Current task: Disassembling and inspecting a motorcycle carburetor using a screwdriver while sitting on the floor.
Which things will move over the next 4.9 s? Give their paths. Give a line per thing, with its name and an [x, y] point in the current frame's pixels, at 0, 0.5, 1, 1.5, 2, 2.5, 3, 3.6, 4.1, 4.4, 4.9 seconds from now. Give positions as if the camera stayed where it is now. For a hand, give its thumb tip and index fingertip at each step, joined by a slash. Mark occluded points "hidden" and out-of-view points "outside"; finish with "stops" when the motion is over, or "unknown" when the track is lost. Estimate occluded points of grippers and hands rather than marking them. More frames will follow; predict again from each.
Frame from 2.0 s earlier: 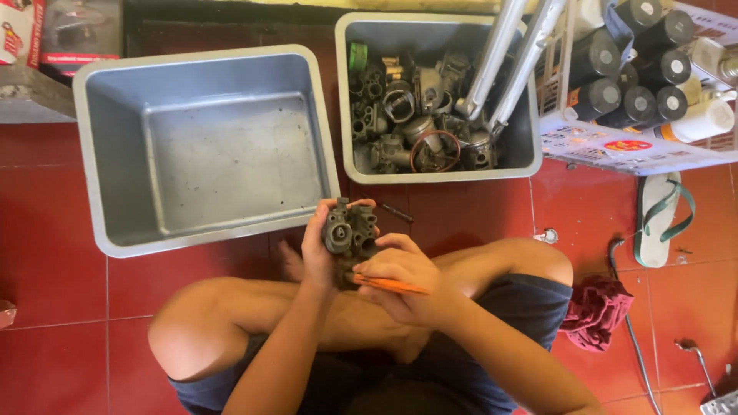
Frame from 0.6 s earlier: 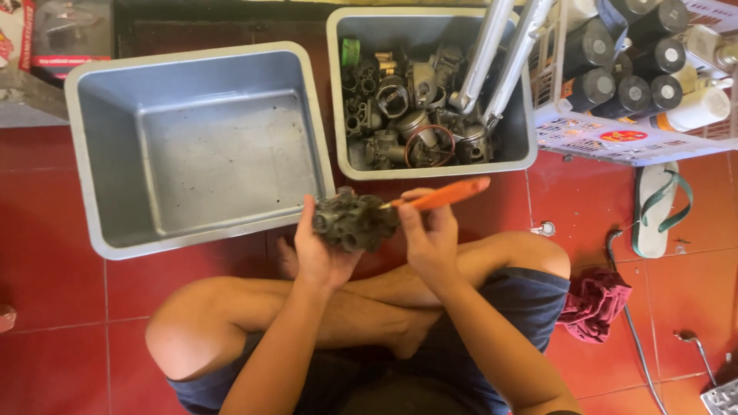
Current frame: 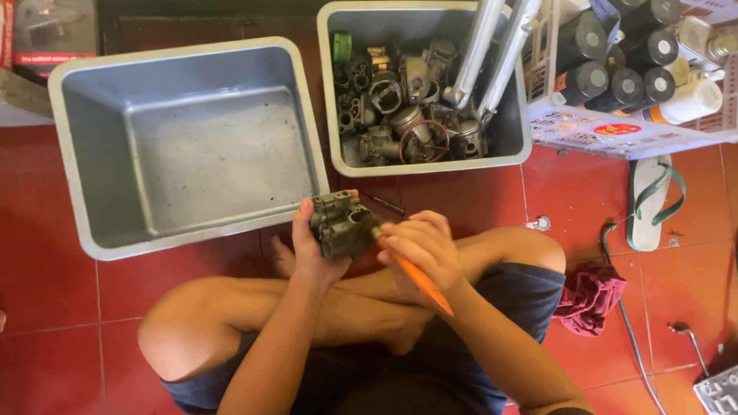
grey metal carburetor body: [341, 226] [344, 230] [349, 242] [340, 251] [327, 251] [323, 260] [364, 225] [338, 230] [344, 256] stops
orange-handled brush: [409, 269] [384, 296] [409, 279] [406, 310] [417, 234] [414, 204] [408, 216] [445, 200] [401, 280] [381, 312] [413, 287]
left hand: [302, 199]/[353, 189] [305, 201]/[345, 192] [324, 198]/[357, 208] [330, 204]/[344, 217] [328, 206]/[343, 229] [318, 205]/[331, 225] [323, 194]/[338, 181] [284, 199]/[339, 195] [290, 208]/[354, 233] stops
right hand: [374, 259]/[382, 241] [368, 281]/[358, 266] [385, 284]/[380, 273] [363, 289]/[367, 288] [382, 237]/[381, 226] [382, 225]/[378, 222] [387, 206]/[380, 206] [412, 209]/[410, 197] [381, 304]/[368, 263] [355, 311]/[353, 299] [381, 280]/[375, 261]

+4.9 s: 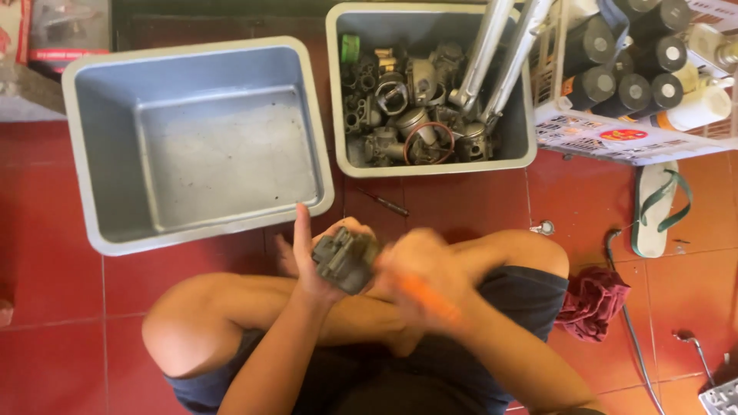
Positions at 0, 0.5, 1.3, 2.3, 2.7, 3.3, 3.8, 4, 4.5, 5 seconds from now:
grey metal carburetor body: [344, 259] [346, 250] [351, 253] [351, 261] [363, 299] [363, 284] [358, 271] [352, 245] [337, 223] [331, 206]
orange-handled brush: [413, 288] [400, 282] [402, 306] [383, 264] [358, 282] [371, 255] [400, 206] [411, 188] [365, 217] [357, 217]
left hand: [293, 208]/[356, 233] [289, 207]/[356, 226] [310, 251]/[359, 227] [336, 301]/[360, 211] [307, 270]/[390, 212] [317, 269]/[391, 214] [308, 257]/[375, 210] [318, 203]/[363, 220] [311, 206]/[318, 201] [306, 196]/[311, 192]
right hand: [381, 281]/[374, 262] [370, 280]/[361, 276] [389, 282]/[383, 271] [379, 263]/[376, 259] [367, 297]/[366, 285] [373, 277]/[369, 265] [393, 230]/[404, 226] [398, 206]/[395, 200] [364, 228]/[373, 216] [376, 210]/[377, 194]

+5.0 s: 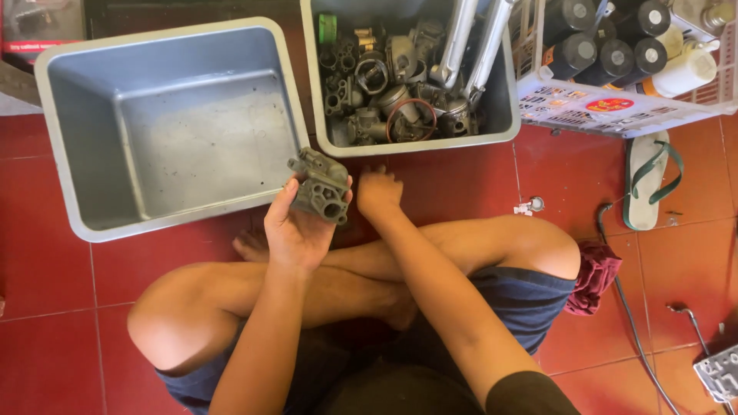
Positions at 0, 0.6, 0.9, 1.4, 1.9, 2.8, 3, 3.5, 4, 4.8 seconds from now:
grey metal carburetor body: [319, 186] [297, 156] [275, 132] [312, 154] [318, 150] [313, 149] [316, 150] [310, 153] stops
red-shafted clear screwdriver: [373, 171] [378, 164] [368, 99] [380, 138] [412, 106] [372, 145] [364, 151] [415, 155] [388, 153] [386, 154]
left hand: [294, 175]/[299, 171] [250, 130]/[285, 126] [187, 109]/[267, 86] [281, 126]/[299, 117] [308, 136]/[311, 116] [302, 137]/[307, 117] [308, 138]/[309, 118] [292, 139]/[300, 120] [292, 142]/[300, 122] [292, 142]/[305, 124]
right hand: [372, 193]/[373, 177] [377, 159]/[366, 153] [400, 117]/[363, 68] [356, 153]/[355, 133] [405, 105]/[399, 103] [360, 146]/[360, 141] [350, 152]/[351, 145] [396, 157]/[402, 147] [371, 156]/[376, 147] [372, 157]/[375, 148]

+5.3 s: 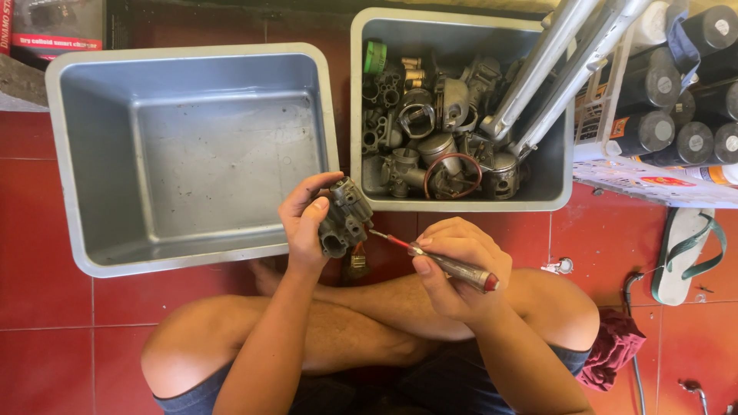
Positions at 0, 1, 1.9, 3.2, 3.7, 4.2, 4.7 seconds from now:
grey metal carburetor body: [344, 216] [337, 205] [335, 203] [341, 220] [331, 205] [327, 199] [333, 199]
red-shafted clear screwdriver: [434, 257] [403, 229] [402, 222] [424, 282] [400, 233] [397, 216] [385, 223]
left hand: [326, 202]/[340, 176] [328, 192]/[330, 169] [326, 189]/[326, 167] [319, 214]/[332, 180] [317, 192]/[320, 168] [321, 189]/[319, 165] [328, 190]/[325, 167]
right hand: [415, 256]/[420, 245] [392, 235]/[395, 223] [392, 227]/[393, 214] [398, 287]/[411, 271] [385, 241]/[390, 226] [401, 228]/[397, 214] [385, 229]/[385, 219]

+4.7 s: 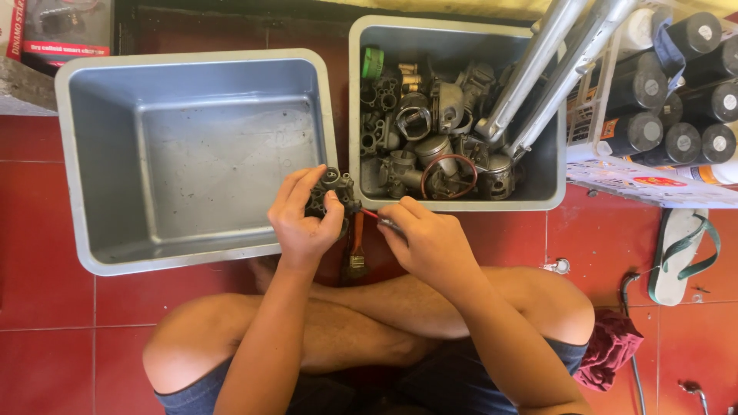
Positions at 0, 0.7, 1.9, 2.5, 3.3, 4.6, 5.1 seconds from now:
grey metal carburetor body: [333, 198] [336, 198] [342, 202] [343, 202] [334, 199] [327, 216] [330, 212]
red-shafted clear screwdriver: [384, 221] [379, 218] [386, 227] [387, 226] [378, 219] [445, 244] [401, 258]
left hand: [328, 190]/[325, 167] [333, 193]/[332, 169] [342, 201]/[331, 164] [346, 204]/[329, 164] [335, 198]/[317, 160] [309, 203]/[315, 179] [316, 200]/[319, 179]
right hand: [384, 227]/[383, 218] [379, 230]/[374, 219] [395, 229]/[378, 226] [394, 227]/[380, 222] [385, 223]/[376, 217] [426, 258]/[423, 231] [388, 266]/[382, 252]

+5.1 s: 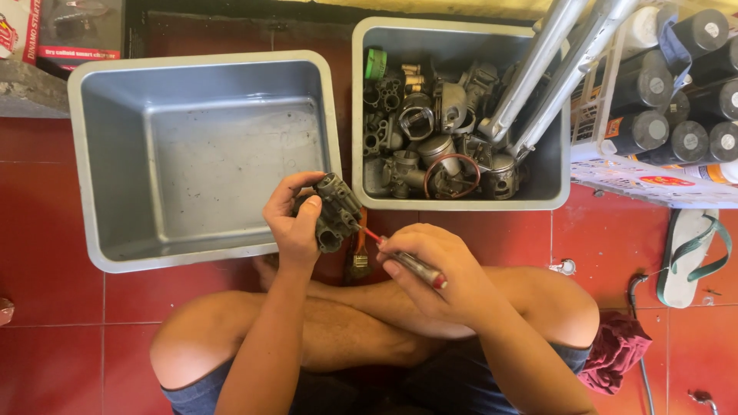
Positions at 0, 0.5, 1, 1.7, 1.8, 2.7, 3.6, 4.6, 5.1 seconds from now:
grey metal carburetor body: [333, 212] [334, 206] [336, 206] [333, 204] [335, 203] [325, 213] [331, 217] [331, 210] [317, 219]
red-shafted clear screwdriver: [400, 257] [404, 226] [400, 223] [394, 223] [386, 223] [456, 209] [420, 273] [390, 237] [436, 204]
left hand: [320, 200]/[323, 179] [326, 197]/[327, 176] [330, 196]/[330, 179] [328, 194]/[326, 176] [332, 196]/[330, 176] [307, 194]/[317, 174] [311, 208]/[318, 182] [333, 208]/[311, 181] [324, 221]/[284, 197]
right hand: [388, 265]/[382, 251] [403, 227]/[398, 217] [400, 220]/[394, 238] [391, 234]/[392, 215] [393, 225]/[390, 224] [446, 221]/[452, 200] [411, 292]/[412, 267] [398, 234]/[385, 247] [441, 199]/[430, 216]

